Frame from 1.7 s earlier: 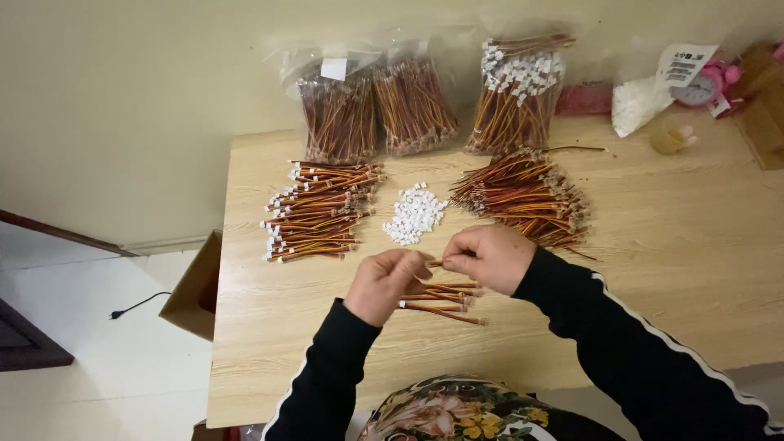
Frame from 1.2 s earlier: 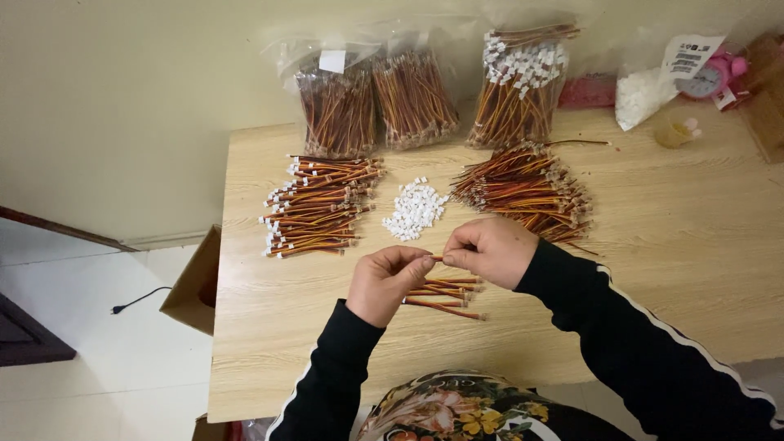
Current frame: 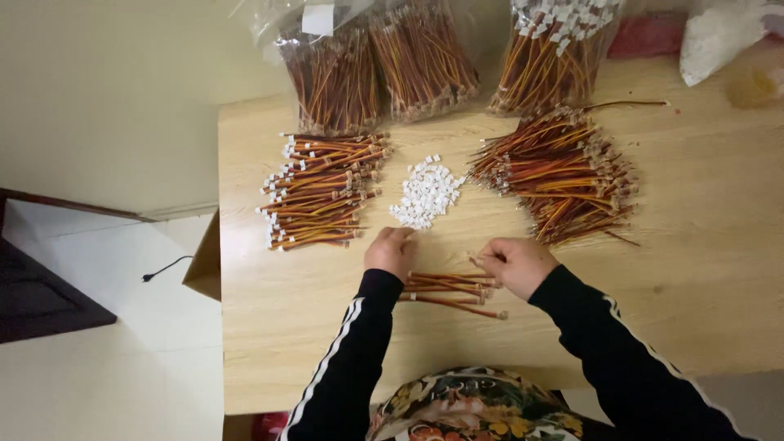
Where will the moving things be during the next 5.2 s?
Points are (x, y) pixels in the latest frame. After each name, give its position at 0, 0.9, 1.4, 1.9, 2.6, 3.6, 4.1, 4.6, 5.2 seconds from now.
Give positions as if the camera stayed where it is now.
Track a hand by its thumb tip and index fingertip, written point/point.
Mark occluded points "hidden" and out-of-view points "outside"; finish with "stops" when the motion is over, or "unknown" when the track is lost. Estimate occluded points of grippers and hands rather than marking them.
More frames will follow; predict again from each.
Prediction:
red-orange wire set: (478, 261) (447, 262) (438, 279) stops
small white connector housing: hidden (421, 243) (421, 259) (427, 267) stops
left hand: (413, 242)/(412, 231) (411, 242)/(424, 229) (410, 263)/(425, 242) (415, 270)/(426, 253) (415, 271)/(427, 254) (417, 273)/(425, 253) (415, 268)/(423, 251) (416, 271)/(419, 254) (420, 273)/(422, 257)
right hand: (479, 266)/(483, 271) (451, 260)/(454, 267) (448, 279)/(453, 289) (451, 288)/(458, 294) (449, 290)/(458, 295) stops

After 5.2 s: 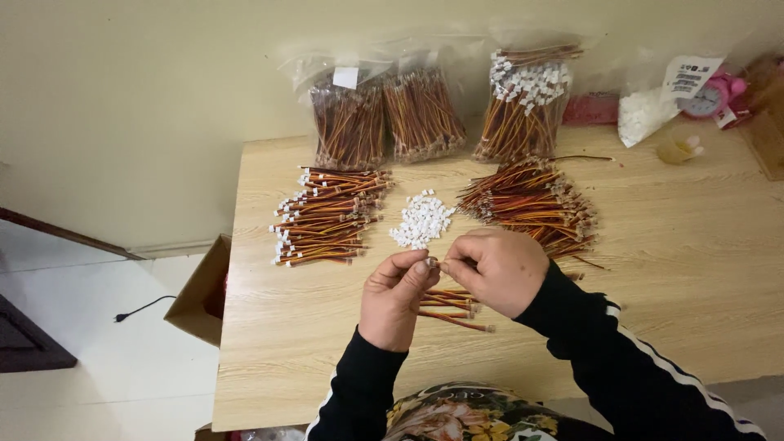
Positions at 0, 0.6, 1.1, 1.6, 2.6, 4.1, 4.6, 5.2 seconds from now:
red-orange wire set: (440, 263) (443, 267) (444, 266) (445, 268) (444, 270) (428, 287) (446, 288) (446, 288)
small white connector housing: (430, 261) (432, 264) (433, 261) (434, 263) (434, 267) hidden (401, 291) (401, 291)
left hand: (423, 264)/(424, 253) (430, 268)/(430, 254) (434, 266)/(434, 255) (435, 269)/(435, 258) (437, 273)/(435, 265) (417, 284)/(420, 285) (393, 295)/(387, 293) (398, 298)/(399, 295)
right hand: (446, 265)/(456, 268) (450, 267)/(456, 269) (453, 266)/(460, 269) (450, 267)/(463, 272) (447, 267)/(460, 273) (428, 281)/(431, 288) (571, 225)/(569, 212) (546, 202)/(544, 200)

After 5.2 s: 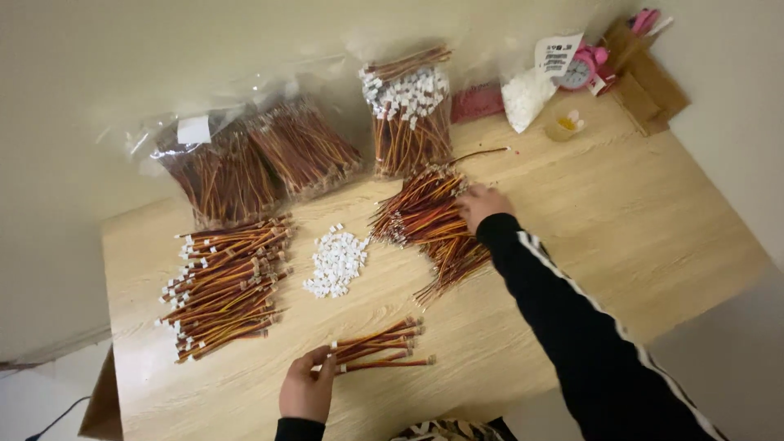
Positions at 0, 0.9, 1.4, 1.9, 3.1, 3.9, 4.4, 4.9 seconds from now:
red-orange wire set: hidden (470, 180) (372, 304) (372, 312) (351, 335) (366, 350) (394, 309) (371, 308)
left hand: (332, 357)/(333, 350) (339, 337)/(322, 313) (376, 325)/(386, 309) (354, 329)/(361, 325) (325, 337)/(341, 335) (359, 355)/(354, 348) (346, 298)/(334, 295) (336, 308)/(331, 293)
right hand: (457, 209)/(456, 205) (482, 189)/(480, 172) (376, 318)/(364, 290) (385, 292)/(387, 301) (362, 333)/(370, 327) (378, 350)/(382, 349) (400, 310)/(401, 314) (377, 307)/(380, 309)

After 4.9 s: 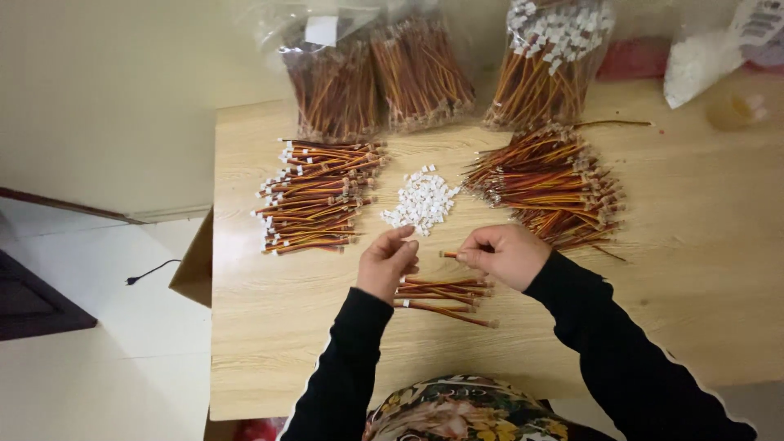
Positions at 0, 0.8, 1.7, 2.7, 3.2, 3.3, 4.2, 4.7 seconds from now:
red-orange wire set: (453, 255) (424, 295) stops
left hand: (415, 246)/(411, 230) (401, 294)/(407, 275) (402, 294)/(408, 277) (405, 291)/(410, 273) stops
right hand: (460, 256)/(462, 259) (436, 297)/(442, 302) (441, 290)/(443, 296) (434, 304)/(445, 308) (431, 309)/(446, 314) (430, 307)/(446, 309) (432, 306)/(440, 306) (435, 301)/(443, 302)

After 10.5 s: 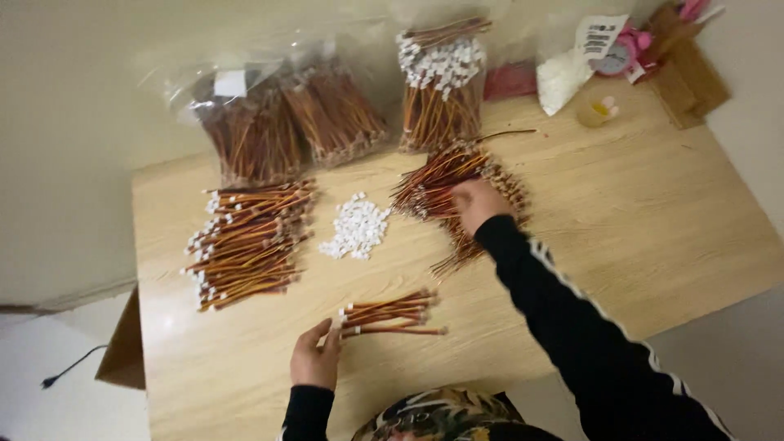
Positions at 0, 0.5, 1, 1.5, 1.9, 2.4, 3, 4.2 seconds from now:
red-orange wire set: hidden hidden hidden (459, 155) (485, 152) (489, 165) (551, 189) (589, 131)
left hand: (335, 332)/(329, 322) (344, 326)/(340, 317) (348, 326)/(348, 317) (348, 322)/(347, 314) (348, 294)/(342, 272) (374, 301)/(365, 278) (414, 297)/(384, 254) (486, 223)/(447, 241)
right hand: (461, 200)/(452, 196) (475, 164)/(471, 164) (481, 163)/(473, 156) (462, 161)/(465, 158) (503, 153)/(499, 148) (513, 164)/(509, 156) (603, 197)/(606, 187) (654, 145)/(656, 135)

